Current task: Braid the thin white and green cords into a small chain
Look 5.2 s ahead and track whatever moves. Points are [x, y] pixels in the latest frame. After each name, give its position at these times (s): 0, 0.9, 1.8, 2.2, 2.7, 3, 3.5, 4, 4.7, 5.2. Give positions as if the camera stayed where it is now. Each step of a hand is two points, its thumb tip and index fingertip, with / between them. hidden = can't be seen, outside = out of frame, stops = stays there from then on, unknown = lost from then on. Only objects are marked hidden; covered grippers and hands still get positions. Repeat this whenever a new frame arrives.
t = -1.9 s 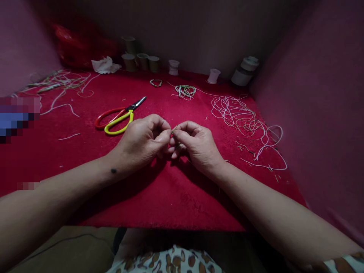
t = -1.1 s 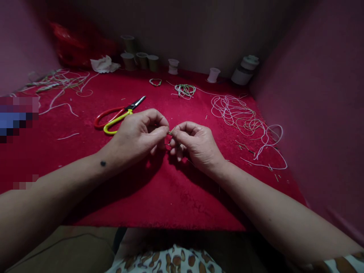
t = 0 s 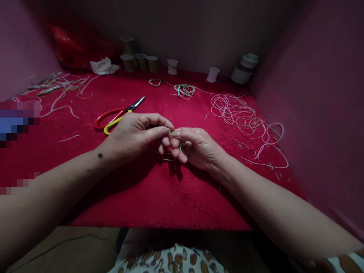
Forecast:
left hand: [171, 132]/[175, 132] [169, 130]/[172, 131] [166, 130]/[171, 134] [168, 130]/[173, 136] [166, 131]/[174, 127] [166, 133]/[174, 125] [166, 131]/[170, 124] [171, 133]/[171, 125] [170, 133]/[170, 128] [170, 132]/[175, 135]
right hand: [172, 133]/[172, 143] [170, 132]/[173, 138] [170, 131]/[172, 137] [171, 133]/[172, 137] [170, 131]/[171, 137] [169, 131]/[172, 136] [168, 131]/[173, 136] [168, 129]/[174, 136] [167, 131]/[172, 137] [169, 129]/[173, 134]

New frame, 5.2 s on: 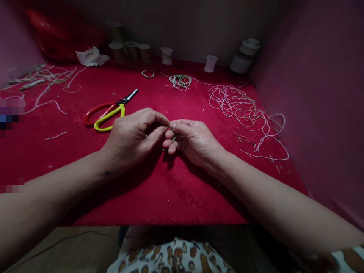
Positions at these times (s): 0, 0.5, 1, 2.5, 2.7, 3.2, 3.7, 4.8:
left hand: [164, 126]/[170, 129] [162, 124]/[167, 129] [164, 124]/[166, 129] [160, 120]/[163, 122] [166, 122]/[165, 126] [163, 121]/[164, 127] [168, 125]/[165, 133] [164, 127]/[166, 133]
right hand: [163, 123]/[168, 128] [163, 123]/[168, 128] [164, 122]/[169, 126] [162, 115]/[169, 125] [161, 118]/[168, 128] [159, 120]/[167, 128] [163, 117]/[170, 125] [162, 119]/[169, 127]

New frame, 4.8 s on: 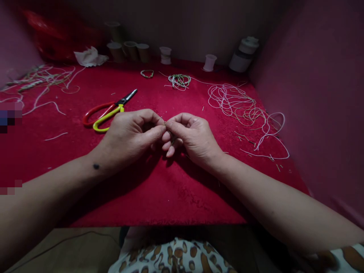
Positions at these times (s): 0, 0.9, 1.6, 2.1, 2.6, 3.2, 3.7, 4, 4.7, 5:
small white and green braided cord: [173, 139] [171, 138] [165, 136] [165, 137] [164, 138] [165, 136] [165, 135] stops
left hand: [164, 127]/[165, 133] [171, 129]/[166, 137] [165, 128]/[162, 133] [165, 132]/[163, 133] [167, 130]/[165, 129] [166, 126]/[164, 128] [164, 128]/[162, 130] [168, 125]/[163, 124] [167, 124]/[162, 135] [166, 122]/[162, 131]
right hand: [161, 119]/[168, 127] [162, 117]/[169, 125] [163, 128]/[162, 129] [166, 129]/[168, 135] [166, 129]/[168, 136] [161, 128]/[166, 134] [163, 127]/[166, 134] [164, 124]/[167, 131] [170, 121]/[168, 127] [168, 123]/[165, 131]

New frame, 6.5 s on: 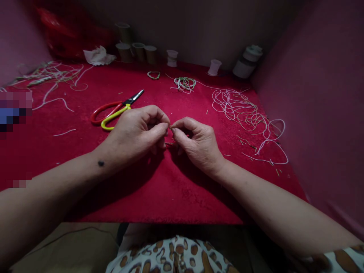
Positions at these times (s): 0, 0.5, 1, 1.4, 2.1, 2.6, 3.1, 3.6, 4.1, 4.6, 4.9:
small white and green braided cord: [170, 136] [171, 134] [174, 132] [174, 132] [172, 135] [173, 141] [172, 143] stops
left hand: [171, 127]/[171, 129] [173, 128]/[170, 130] [175, 127]/[174, 133] [173, 128]/[174, 134] stops
right hand: [172, 130]/[170, 135] [171, 129]/[170, 134] [175, 125]/[175, 129] [174, 127]/[174, 134] [173, 130]/[172, 135] [172, 129]/[172, 130] [175, 130]/[175, 132] [171, 131]/[175, 132] [172, 131]/[175, 127] [173, 131]/[175, 132] [172, 131]/[175, 131]

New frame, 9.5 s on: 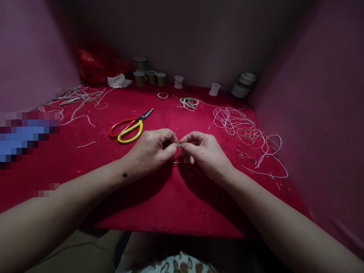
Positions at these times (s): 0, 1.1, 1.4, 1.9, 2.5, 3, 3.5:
small white and green braided cord: [179, 156] [184, 163] [183, 163] [181, 162] [179, 163] stops
left hand: [176, 145]/[177, 151] [178, 148]/[179, 150] [179, 146]/[181, 147] [180, 144]/[179, 147] [180, 143]/[178, 140] [181, 140]/[179, 140] [182, 144]/[180, 144]
right hand: [181, 147]/[180, 145] [182, 149]/[187, 155] [182, 149]/[185, 151] [180, 146]/[184, 150] [179, 143]/[185, 152] [182, 139]/[185, 146] [181, 139]/[181, 146]

